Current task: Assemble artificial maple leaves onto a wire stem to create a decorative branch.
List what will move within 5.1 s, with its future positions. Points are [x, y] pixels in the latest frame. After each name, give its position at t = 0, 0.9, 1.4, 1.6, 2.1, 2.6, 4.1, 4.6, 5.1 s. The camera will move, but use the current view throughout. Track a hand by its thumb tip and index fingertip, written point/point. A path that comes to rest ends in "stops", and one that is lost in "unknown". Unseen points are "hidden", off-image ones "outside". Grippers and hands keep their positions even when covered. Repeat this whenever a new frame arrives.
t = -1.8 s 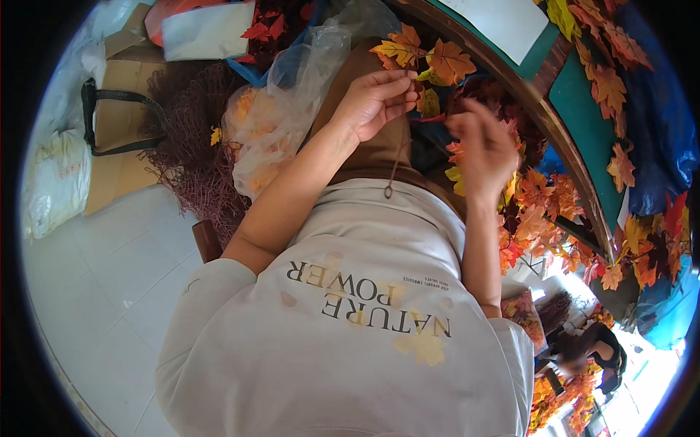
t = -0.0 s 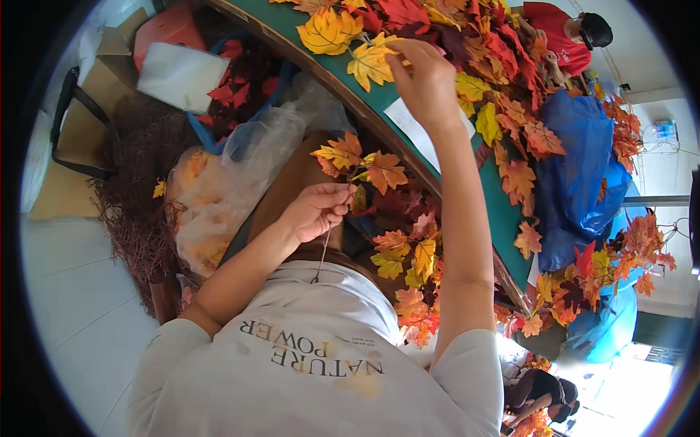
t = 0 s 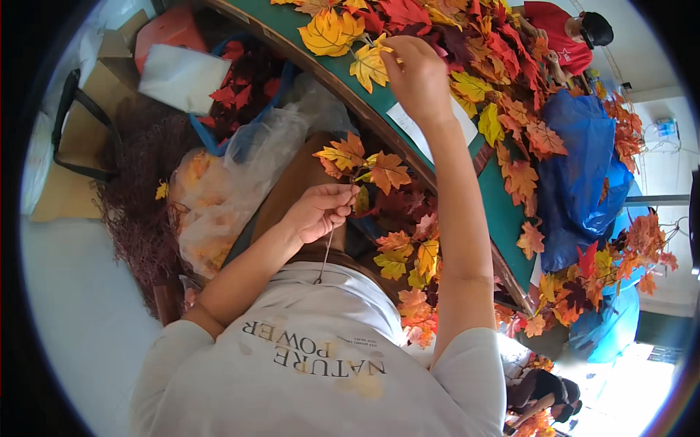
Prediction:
maple leaf garland on wire stem: [361, 173] [359, 171] [363, 171] [358, 178] [343, 176] [338, 176] [348, 169] stops
red-orange maple leaf sprig: hidden [526, 121] [545, 130] [554, 128] [387, 176] [379, 167] [391, 185] stops
left hand: [346, 193]/[355, 190] [333, 190]/[340, 188] [335, 190]/[343, 185] [335, 202]/[343, 192] [363, 203]/[361, 194] [365, 206]/[361, 197] [368, 213]/[369, 199] stops
right hand: [387, 53]/[385, 46] [517, 116]/[519, 105] [549, 103]/[553, 104] [568, 108]/[563, 109] [388, 194]/[386, 189] [382, 197]/[378, 194] [384, 206]/[376, 206] stops

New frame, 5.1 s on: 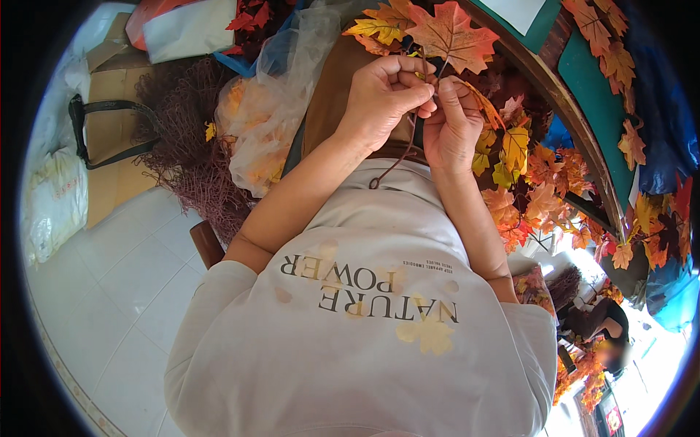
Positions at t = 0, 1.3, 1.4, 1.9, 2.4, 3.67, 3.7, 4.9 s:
maple leaf garland on wire stem: [394, 35] [422, 50] [430, 45] [417, 39] [422, 38] [406, 28] [404, 28] [403, 39]
red-orange maple leaf sprig: [457, 52] [451, 50] [457, 51] [425, 41] [427, 43] [434, 19] stops
yellow-orange maple leaf sprig: hidden hidden hidden hidden [636, 137] [444, 81] [445, 81] [459, 74]
left hand: [431, 88]/[431, 72] [409, 67]/[423, 72] [425, 81]/[440, 89] [398, 70]/[400, 61] [395, 73]/[400, 65] [431, 83]/[430, 64] [431, 84]/[429, 65] [437, 93]/[437, 74]
right hand: [452, 82]/[445, 81] [434, 96]/[422, 97] [441, 95]/[428, 99] [595, 63]/[594, 54] [649, 129]/[650, 125] [451, 99]/[456, 85] [451, 98]/[458, 84] [458, 90]/[461, 73]

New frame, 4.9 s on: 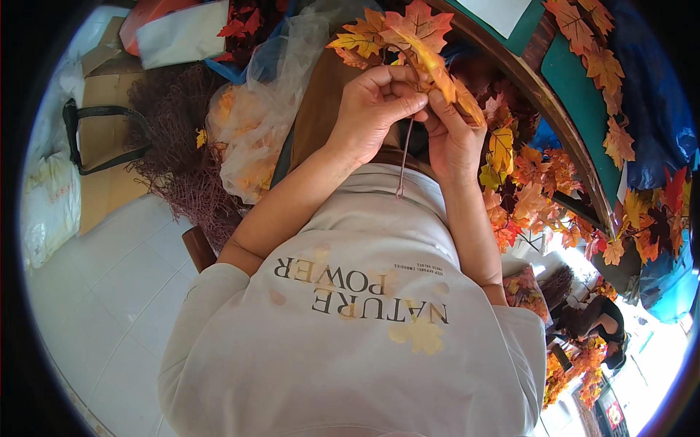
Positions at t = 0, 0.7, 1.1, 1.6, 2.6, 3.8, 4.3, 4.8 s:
maple leaf garland on wire stem: [388, 46] [403, 46] [405, 44] [404, 46] [384, 46] [383, 44] [382, 47] [516, 80]
red-orange maple leaf sprig: [419, 27] [402, 19] [425, 33] [430, 39] hidden hidden hidden hidden
yellow-orange maple leaf sprig: [443, 79] [403, 51] [379, 54] [380, 47] [399, 38] [405, 45] [396, 48] [517, 68]
orange maple leaf sprig: [589, 21] [589, 21] [589, 21] [578, 18] [484, 83] [476, 99] [467, 108] [528, 150]
left hand: [421, 98]/[422, 79] [400, 67]/[399, 64] [396, 87]/[399, 78] [383, 74]/[390, 70] [414, 93]/[412, 65] [419, 100]/[404, 55] [414, 98]/[405, 66] [504, 141]/[505, 100]
right hand: [442, 94]/[445, 77] [418, 104]/[403, 100] [407, 118]/[411, 97] [600, 11]/[607, 18] [448, 87]/[448, 82] [442, 90]/[440, 92] [433, 98]/[435, 96] [510, 171]/[525, 163]

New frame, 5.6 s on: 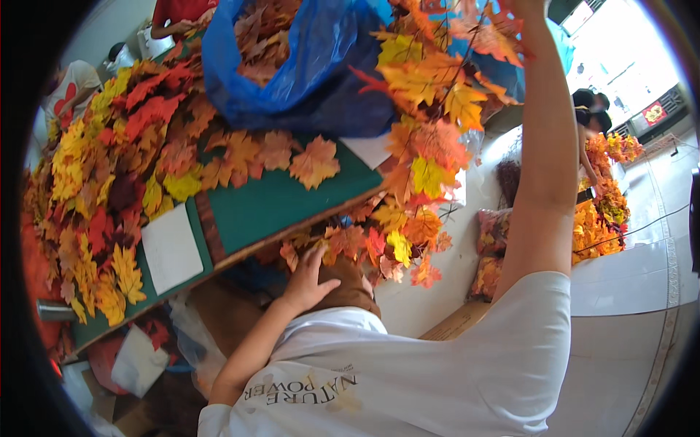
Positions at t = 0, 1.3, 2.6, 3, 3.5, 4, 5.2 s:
maple leaf garland on wire stem: [443, 109] [425, 36] [438, 150] [541, 159] [471, 171] [389, 210] outside
left hand: [337, 281]/[325, 245] [338, 280]/[329, 253] [418, 216]/[402, 201] [498, 194]/[493, 184] [415, 215]/[405, 194] [295, 306]/[299, 303] [231, 411]/[228, 414]
right hand: outside outside [423, 131]/[423, 121] [572, 160]/[573, 158] [428, 169]/[453, 150] [435, 172]/[450, 153] [331, 234]/[323, 227]

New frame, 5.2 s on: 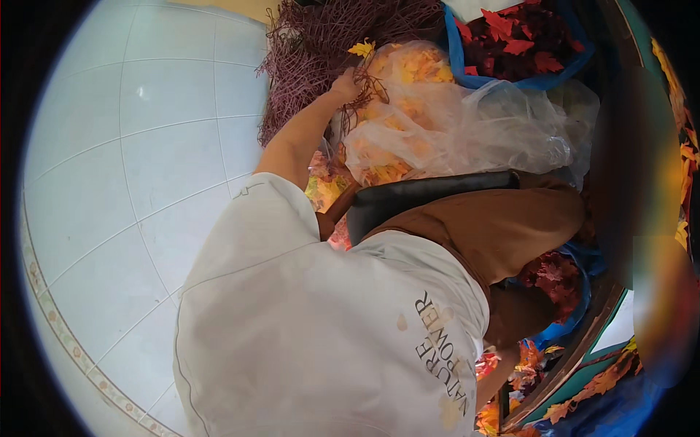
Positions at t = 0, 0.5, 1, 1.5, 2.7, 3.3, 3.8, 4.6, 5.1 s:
bare brown wire stem: hidden hidden [409, 68] [509, 202] [483, 276] stops
bare brown wire stem: hidden [336, 85] [346, 25] [228, 50] [335, 4] [270, 24] [309, 92] outside [489, 435]
left hand: [363, 78]/[358, 68] [331, 68]/[333, 51] [316, 72]/[313, 58] [201, 67]/[199, 59] outside [215, 1]/outside [248, 24]/[259, 19] [266, 92]/[253, 64] outside/[489, 435]
right hand: [517, 344]/[526, 336] [446, 146]/[449, 116] [400, 86]/[390, 99] [584, 291]/[561, 268] outside [353, 153]/[383, 92] [419, 195]/[414, 185] outside [468, 403]/[473, 395]

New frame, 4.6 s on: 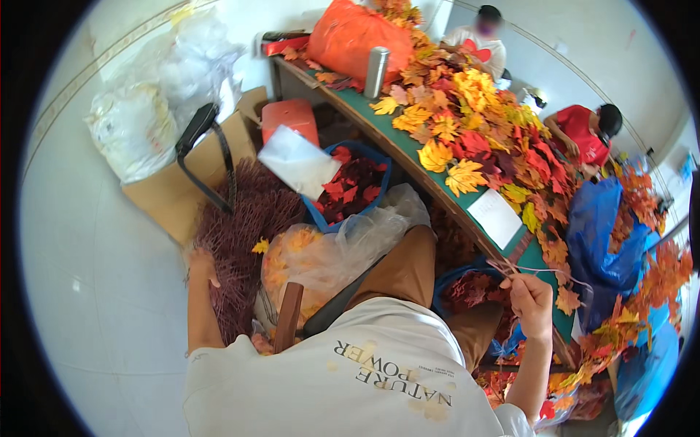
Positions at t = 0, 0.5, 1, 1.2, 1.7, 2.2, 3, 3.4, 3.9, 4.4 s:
bare brown wire stem: [428, 327] [428, 327] [428, 327] [428, 327] [428, 327] [428, 327] [425, 325] [460, 297] [458, 327] [374, 321]
bare brown wire stem: [530, 271] [487, 291] [527, 293] [530, 299] [540, 284] [521, 292] hidden hidden hidden hidden
left hand: [219, 271]/[206, 251] [472, 298]/[483, 287] [472, 298]/[493, 298] [469, 288]/[485, 289] [441, 259]/[455, 265] [428, 263]/[441, 270] [401, 261]/[406, 259] [487, 305]/[505, 290] [524, 342]/[516, 349] [482, 342]/[470, 351]
right hand: [517, 279]/[507, 285] [451, 298]/[447, 294] [544, 291]/[543, 276] [534, 293]/[539, 284] [555, 328]/[558, 290] [539, 301]/[536, 287] [451, 391]/[457, 381] [508, 380]/[515, 368] [444, 343]/[447, 329] [536, 330]/[523, 320]

